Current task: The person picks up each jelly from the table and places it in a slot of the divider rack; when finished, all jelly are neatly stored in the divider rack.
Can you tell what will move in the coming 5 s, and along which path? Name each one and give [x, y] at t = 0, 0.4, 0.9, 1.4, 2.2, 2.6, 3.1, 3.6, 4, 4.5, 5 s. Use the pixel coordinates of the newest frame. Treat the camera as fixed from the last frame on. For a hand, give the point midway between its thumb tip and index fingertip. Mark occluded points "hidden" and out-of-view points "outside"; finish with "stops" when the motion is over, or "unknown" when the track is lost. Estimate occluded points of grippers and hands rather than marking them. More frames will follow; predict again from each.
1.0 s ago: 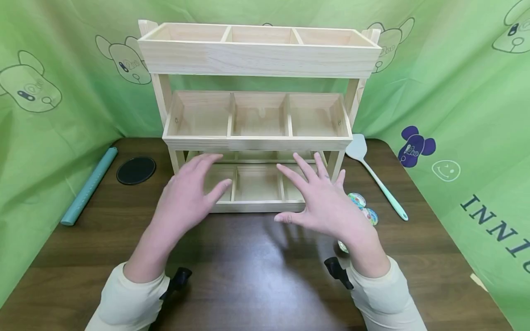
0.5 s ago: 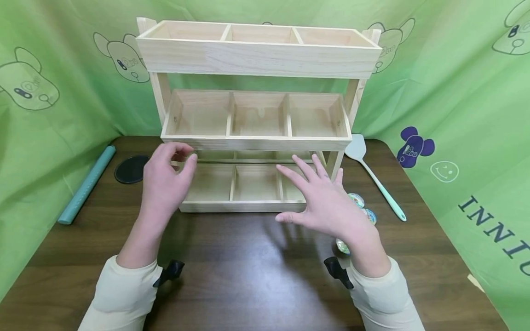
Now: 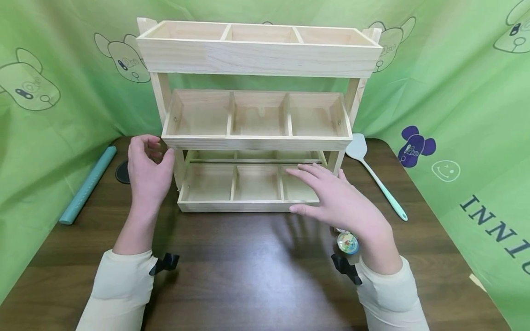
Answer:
jelly cup with blue-green lid: [357, 200] [357, 200] [357, 200] [357, 200] [357, 200] [358, 199] [356, 196] [355, 194] [355, 193] [362, 189] [361, 189]
left hand: [164, 145] [167, 146] [179, 159] [186, 166] [186, 168] stops
right hand: [292, 190] [311, 188] [342, 187] [363, 190] [365, 198] [361, 200] [359, 196] [358, 194] [358, 193] [367, 190] [365, 190]

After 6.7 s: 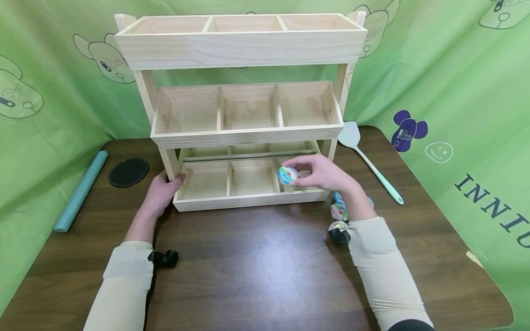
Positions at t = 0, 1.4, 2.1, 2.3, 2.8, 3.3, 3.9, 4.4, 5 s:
jelly cup with blue-green lid: [287, 175] [237, 178] [220, 178] [215, 179] [204, 181] [200, 179] [194, 180] stops
right hand: [291, 177] [239, 180] [220, 180] [216, 180] [205, 182] [200, 180] [195, 182] [193, 177] [196, 177]

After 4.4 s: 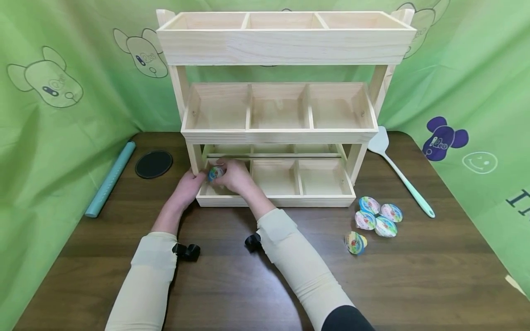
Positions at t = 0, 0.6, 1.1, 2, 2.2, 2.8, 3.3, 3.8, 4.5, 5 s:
right hand: [216, 174] [219, 174] [224, 170] [249, 185] [257, 188] [284, 193] [312, 188] [341, 182] [380, 186] [397, 197]

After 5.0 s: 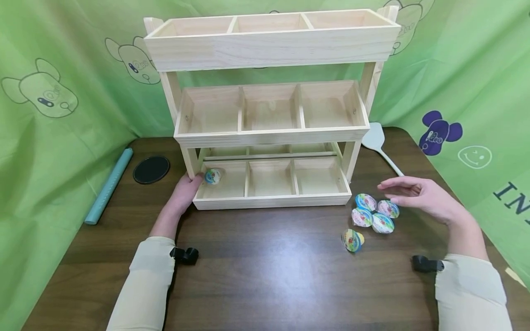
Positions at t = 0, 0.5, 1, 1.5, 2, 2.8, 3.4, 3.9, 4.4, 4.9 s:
jelly cup with pink-blue lid: [388, 209] [388, 209] [388, 210] [390, 208] [394, 200] [347, 195] [308, 191] [285, 192] [262, 190] [247, 187]
right hand: [394, 194] [398, 209] [394, 211] [395, 209] [399, 201] [352, 198] [310, 193] [287, 194] [263, 192] [247, 188]

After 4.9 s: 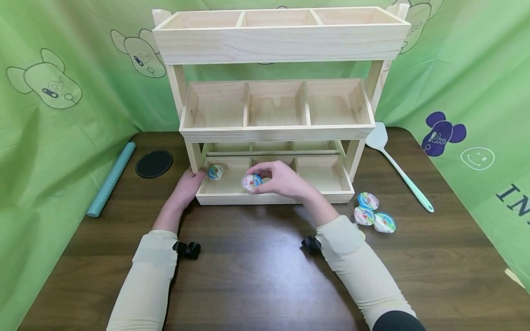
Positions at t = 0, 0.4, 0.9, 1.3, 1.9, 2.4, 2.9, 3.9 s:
jelly cup with pink-blue lid: [252, 183] [241, 180] [234, 179] [232, 178] [228, 181] stops
right hand: [251, 184] [241, 182] [233, 181] [231, 181] [227, 185] [228, 185] [232, 177] [258, 199]

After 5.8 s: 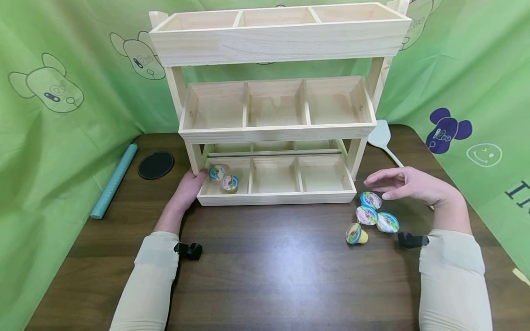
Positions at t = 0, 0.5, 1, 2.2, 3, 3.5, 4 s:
jelly cup with blue-pink lid: [370, 200] [370, 200] [371, 200] [369, 195] [372, 185] [364, 184] [339, 183]
right hand: [383, 190] [379, 197] [375, 201] [373, 196] [378, 186] [370, 186] [343, 184]

